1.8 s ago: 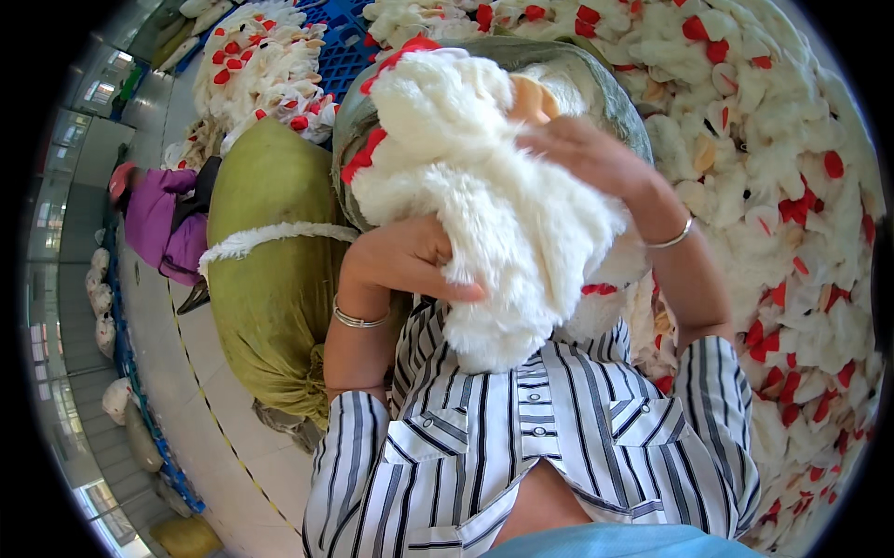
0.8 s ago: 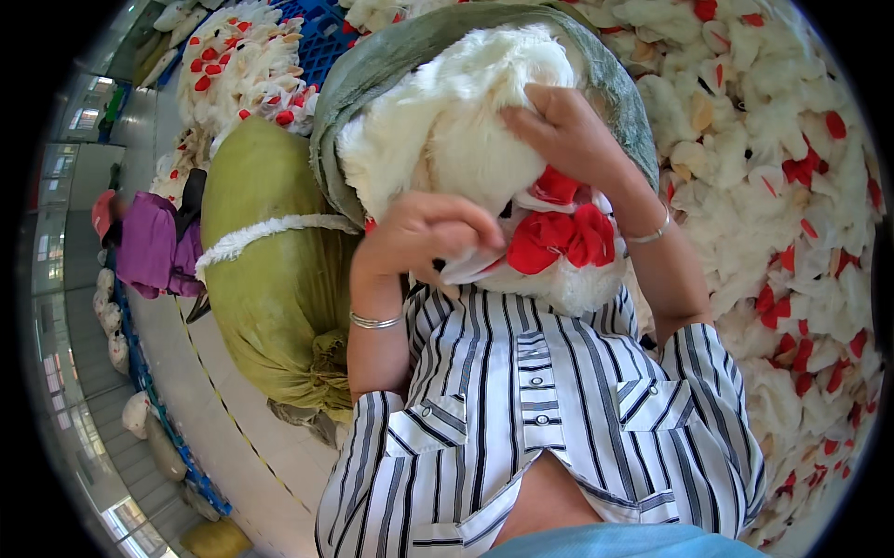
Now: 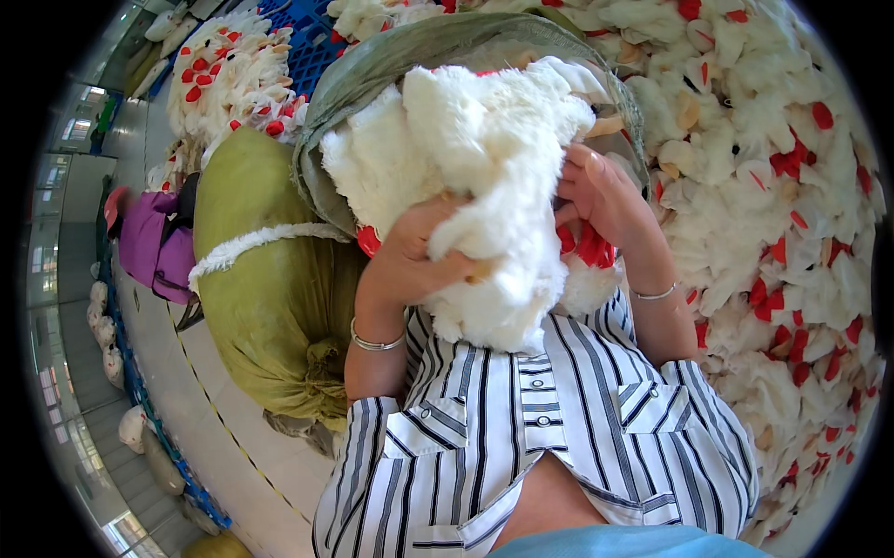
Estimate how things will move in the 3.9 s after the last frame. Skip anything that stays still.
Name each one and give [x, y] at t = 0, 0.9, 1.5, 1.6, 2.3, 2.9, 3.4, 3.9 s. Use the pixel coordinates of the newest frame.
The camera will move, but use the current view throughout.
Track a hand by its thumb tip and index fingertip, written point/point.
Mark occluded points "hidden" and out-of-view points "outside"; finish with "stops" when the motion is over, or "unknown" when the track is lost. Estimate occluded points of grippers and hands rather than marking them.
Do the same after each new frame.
white plush lamb skin with red feet: [496, 188] [722, 32] [493, 112] [492, 114] [507, 113] [555, 137] [476, 141] [474, 164]
left hand: [476, 261]/[489, 221] outside [451, 141]/[442, 103] [444, 143]/[440, 120] [482, 163]/[454, 105] [182, 246]/[122, 169] [314, 182]/[307, 202] [391, 191]/[359, 145]
right hand: [584, 151]/[544, 161] outside [571, 131]/[545, 80] [569, 138]/[546, 84] [581, 71]/[570, 63] [796, 60]/[780, 25] [617, 31]/[597, 30] [570, 30]/[554, 17]

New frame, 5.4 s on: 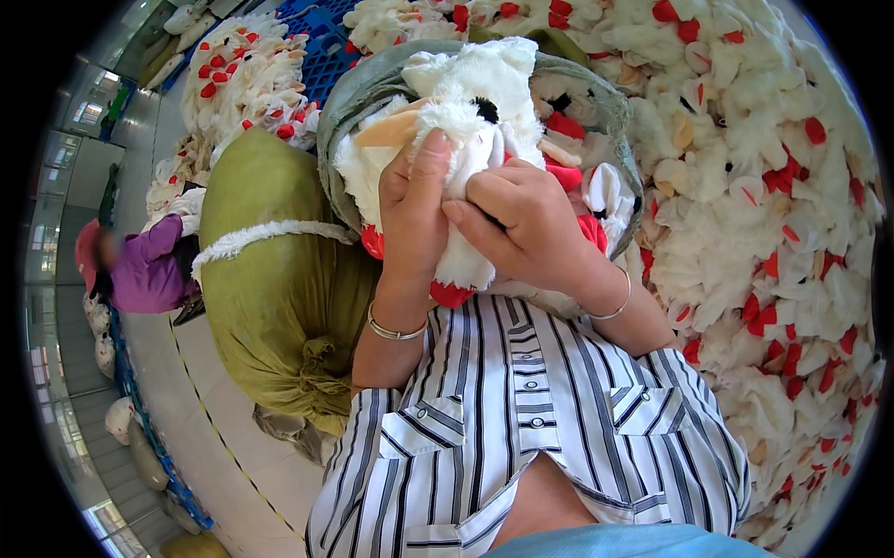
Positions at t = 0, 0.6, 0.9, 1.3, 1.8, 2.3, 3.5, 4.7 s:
white plush lamb skin with red feet: [472, 133] [449, 152] [458, 152] [447, 133] [449, 100] [468, 140] [460, 161] [437, 146]
left hand: [429, 136]/[462, 124] [367, 136]/[399, 119] [397, 145]/[430, 123] [403, 54]/[417, 49] [422, 123]/[421, 92] [417, 70]/[410, 44] [435, 110]/[411, 100] [321, 134]/[314, 111]
right hand: [453, 215]/[492, 215] [505, 193]/[501, 177] [501, 194]/[486, 189] outside/[483, 64] outside/[423, 3] [467, 73]/[471, 52] [518, 66]/[540, 59] [472, 56]/[506, 63]

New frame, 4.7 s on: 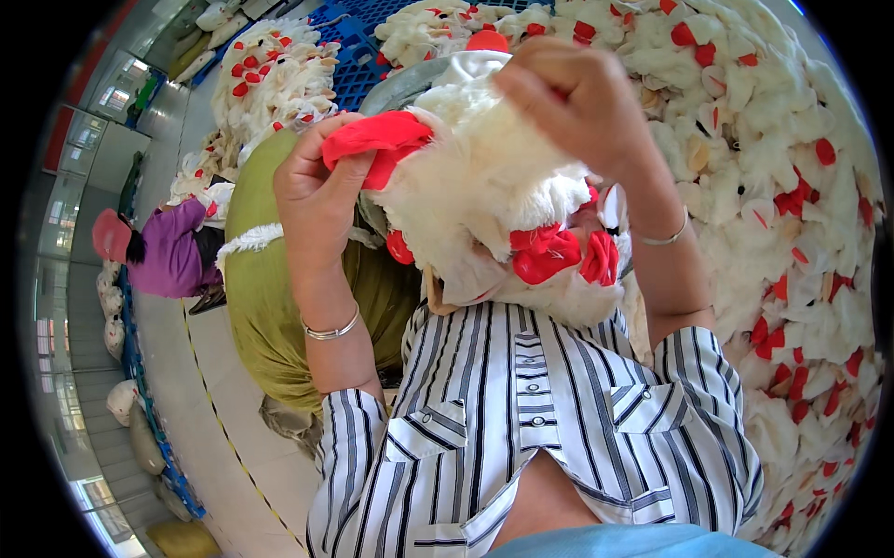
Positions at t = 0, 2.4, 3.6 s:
white plush lamb skin with red feet: [475, 160] [446, 183] [485, 167]
left hand: [367, 140]/[361, 118] outside [408, 241]/[410, 215]
right hand: [510, 79]/[541, 87] outside [544, 219]/[558, 219]

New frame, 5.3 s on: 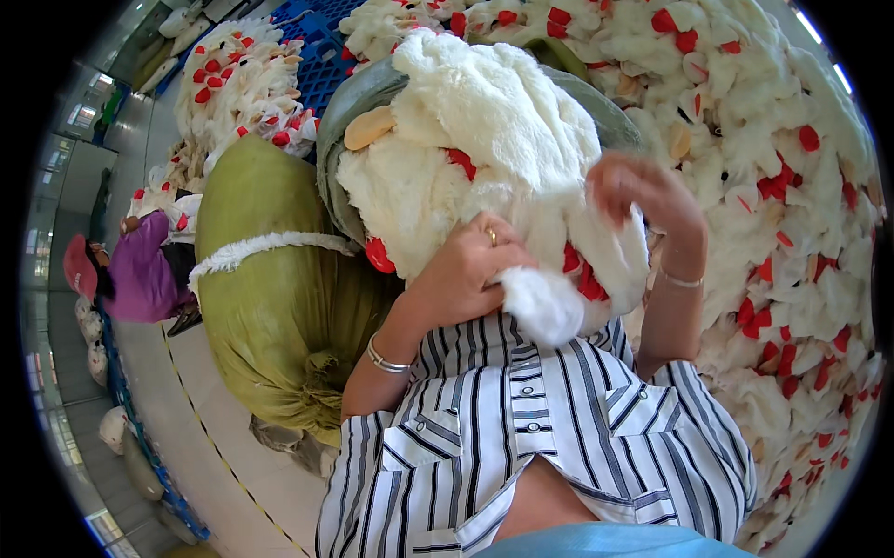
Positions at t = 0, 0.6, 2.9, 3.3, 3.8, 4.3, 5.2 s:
white plush lamb skin with red feet: [405, 195] [405, 195] [496, 266] [498, 263] [516, 207] [521, 84] [543, 203]
left hand: [515, 287]/[528, 271] [486, 294]/[497, 288] [411, 132]/[447, 133] [432, 175]/[440, 135] [361, 170]/[360, 147] outside [518, 191]/[515, 174]
right hand: [606, 175]/[596, 190] [771, 116]/[768, 105] [474, 203]/[458, 124] [508, 183]/[465, 114] [657, 23]/[631, 10] unknown

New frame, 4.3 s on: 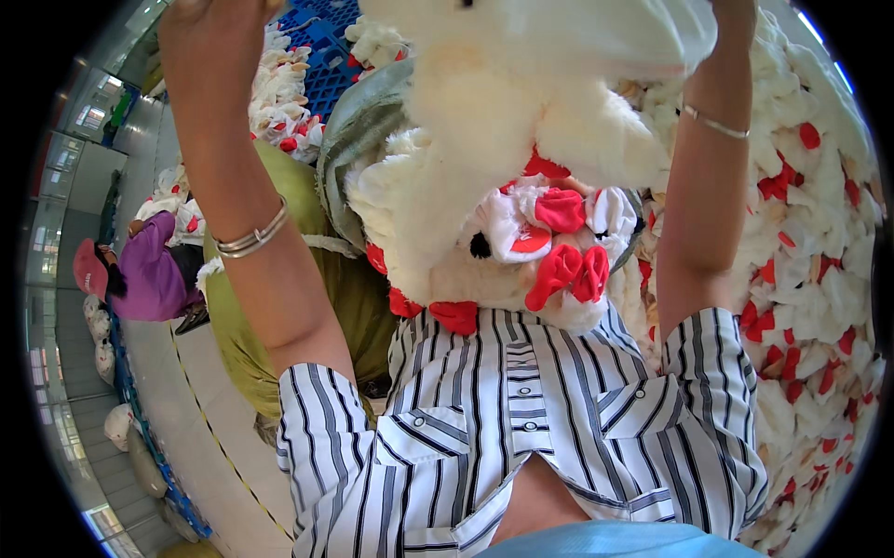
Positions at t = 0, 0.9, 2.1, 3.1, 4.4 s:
white plush lamb skin with red feet: [510, 91] [531, 204] [490, 152] [531, 99] [463, 114]
left hand: outside [511, 192]/[510, 176] [437, 110]/[456, 109] [540, 148]/[540, 112] [285, 77]/[285, 60]

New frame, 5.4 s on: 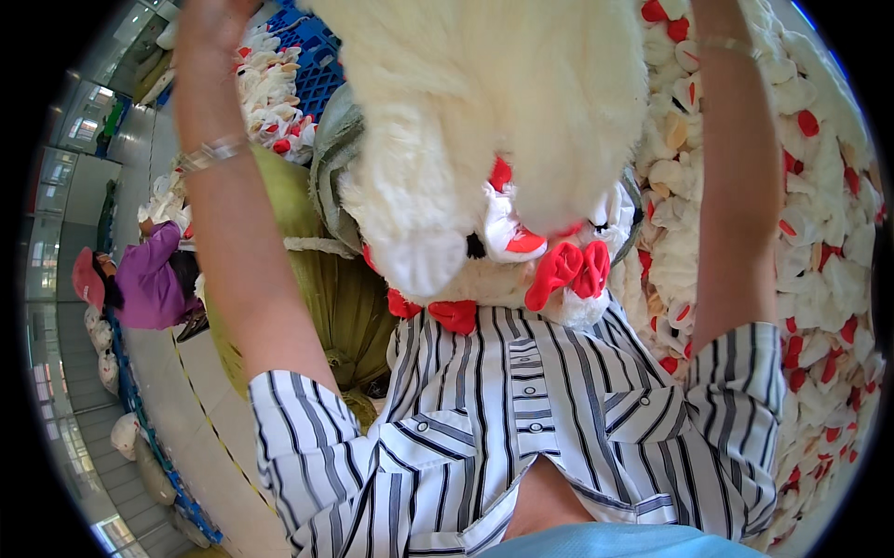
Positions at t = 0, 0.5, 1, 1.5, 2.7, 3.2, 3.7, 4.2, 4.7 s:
white plush lamb skin with red feet: [482, 91] [475, 130] [473, 133] [463, 152] hidden hidden hidden hidden hidden
white plush lamb skin with red feet: hidden hidden hidden hidden [518, 131] [518, 131] [504, 58] [544, 87] [536, 93]
white plush lamb skin with red feet: hidden hidden hidden hidden [562, 231] [553, 223] [479, 184] [517, 190] [526, 209]
left hand: outside [435, 210]/[429, 203] [377, 189]/[393, 186] [418, 149]/[429, 155] [354, 160]/[363, 178] [398, 174]/[407, 188] [411, 174]/[426, 167] [389, 152]/[400, 142] [544, 206]/[540, 176]

